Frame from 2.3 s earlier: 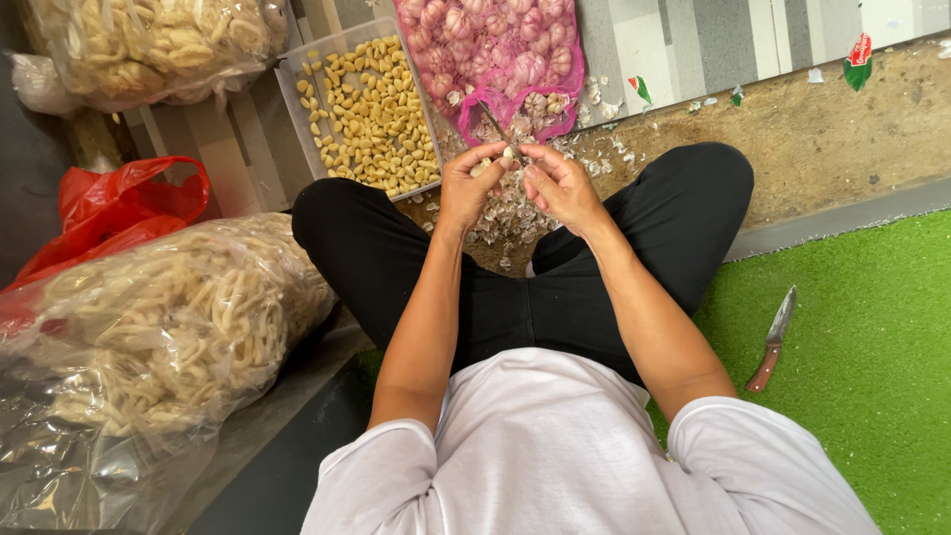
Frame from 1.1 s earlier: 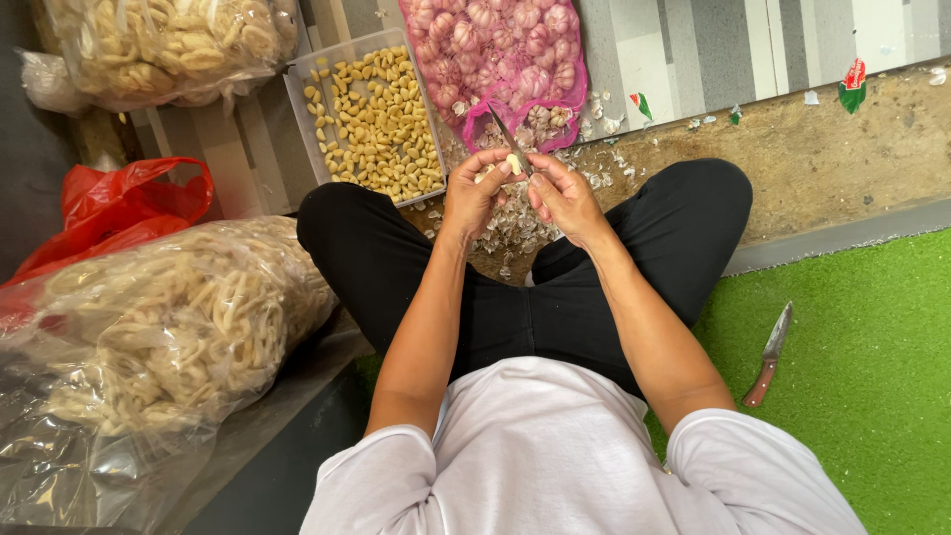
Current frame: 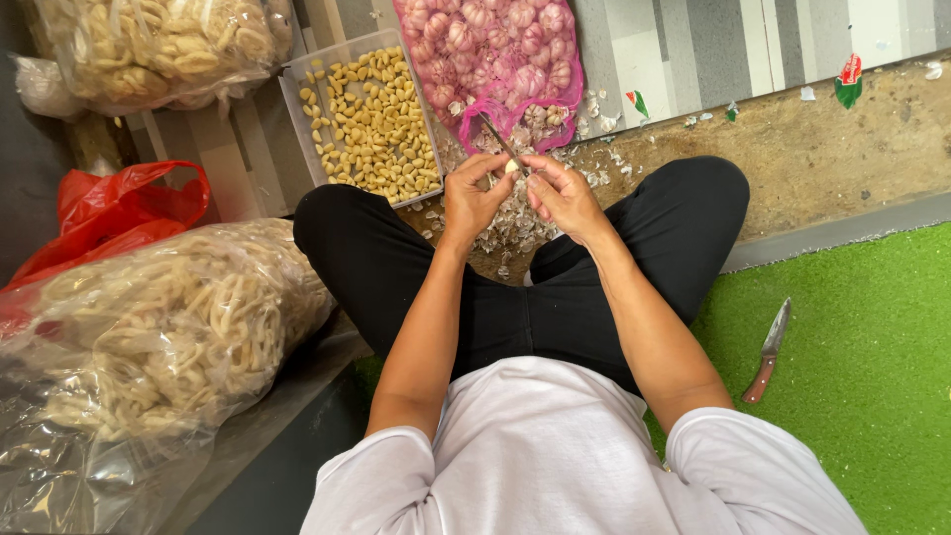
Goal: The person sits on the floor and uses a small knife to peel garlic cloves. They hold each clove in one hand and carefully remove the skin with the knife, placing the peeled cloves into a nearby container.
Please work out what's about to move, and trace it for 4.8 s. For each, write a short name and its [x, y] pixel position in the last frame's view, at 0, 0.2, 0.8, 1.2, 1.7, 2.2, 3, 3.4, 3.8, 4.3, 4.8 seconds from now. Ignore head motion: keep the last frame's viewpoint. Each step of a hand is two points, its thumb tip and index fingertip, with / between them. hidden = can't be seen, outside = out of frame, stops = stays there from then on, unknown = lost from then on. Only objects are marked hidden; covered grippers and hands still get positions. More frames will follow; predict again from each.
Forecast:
small knife with white handle: [517, 160] [520, 159] [517, 159] [511, 162] [512, 161] [517, 164] [523, 150] [502, 166] [499, 156] [526, 154] [629, 156]
garlic clove: hidden hidden hidden hidden hidden hidden [445, 171] [461, 162] [477, 170] [491, 170] [535, 167]
left hand: [514, 176]/[509, 156] [513, 173]/[512, 152] [514, 171]/[508, 149] [505, 168]/[500, 151] [506, 170]/[503, 153] [511, 172]/[510, 156] [427, 154]/[436, 149] [449, 156]/[455, 142] [487, 174]/[492, 155] [497, 171]/[510, 165] [590, 154]/[602, 178]
right hand: [530, 182]/[518, 161] [534, 178]/[520, 160] [527, 179]/[517, 157] [525, 184]/[511, 160] [525, 186]/[516, 155] [527, 187]/[519, 159] [532, 172]/[522, 160] [509, 179]/[508, 169] [503, 176]/[498, 163] [512, 177]/[519, 180] [604, 177]/[611, 180]

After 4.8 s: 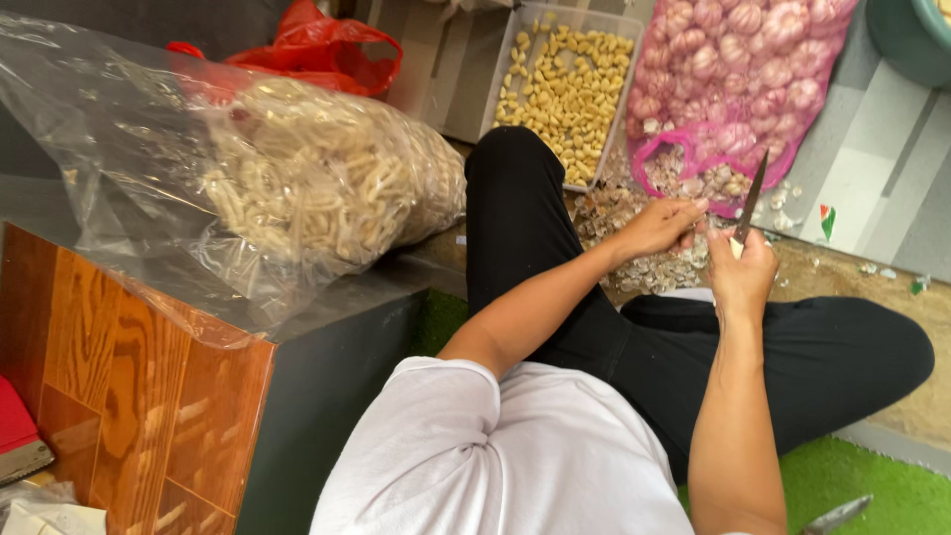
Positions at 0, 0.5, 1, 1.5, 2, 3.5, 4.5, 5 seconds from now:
small knife with white handle: [744, 220] [721, 207] [665, 187] [653, 196] [654, 198] [665, 188] [659, 203] [664, 204]
garlic clove: [642, 199] [685, 209] [653, 198] [643, 191] [642, 197] [655, 201] stops
left hand: [702, 204]/[702, 231] [675, 202]/[698, 194] [649, 203]/[657, 188] [643, 198]/[648, 184] [644, 197]/[651, 187] [655, 207]/[661, 191] [646, 204]/[653, 194] [646, 202]/[656, 193]
right hand: [711, 232]/[717, 236] [705, 233]/[700, 220] [671, 220]/[669, 192] [653, 223]/[657, 193] [654, 223]/[664, 190] [664, 216]/[665, 197] [661, 224]/[658, 205] [669, 220]/[663, 202]

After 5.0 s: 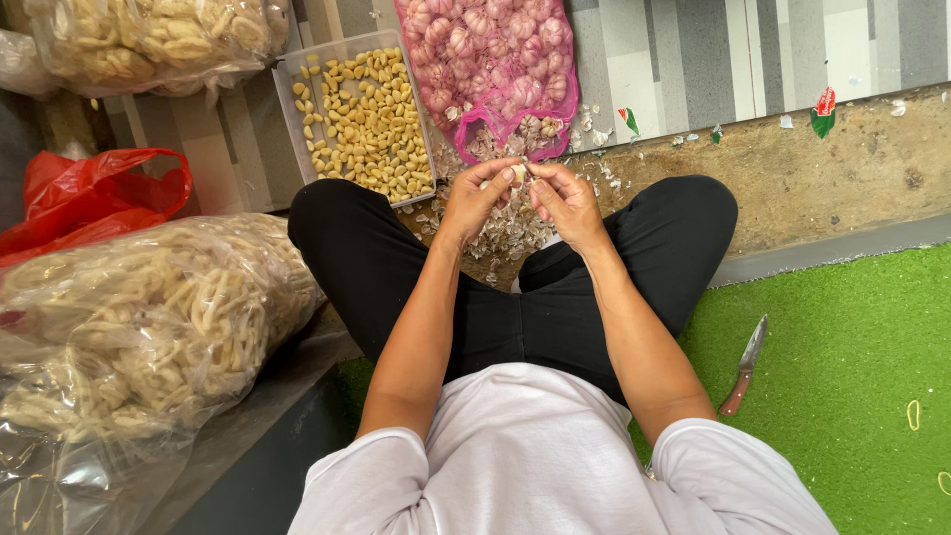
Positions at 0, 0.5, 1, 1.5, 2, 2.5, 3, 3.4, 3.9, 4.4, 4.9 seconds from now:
small knife with white handle: [528, 171] [542, 157] [519, 169] [520, 167] [524, 161] [520, 166] stops

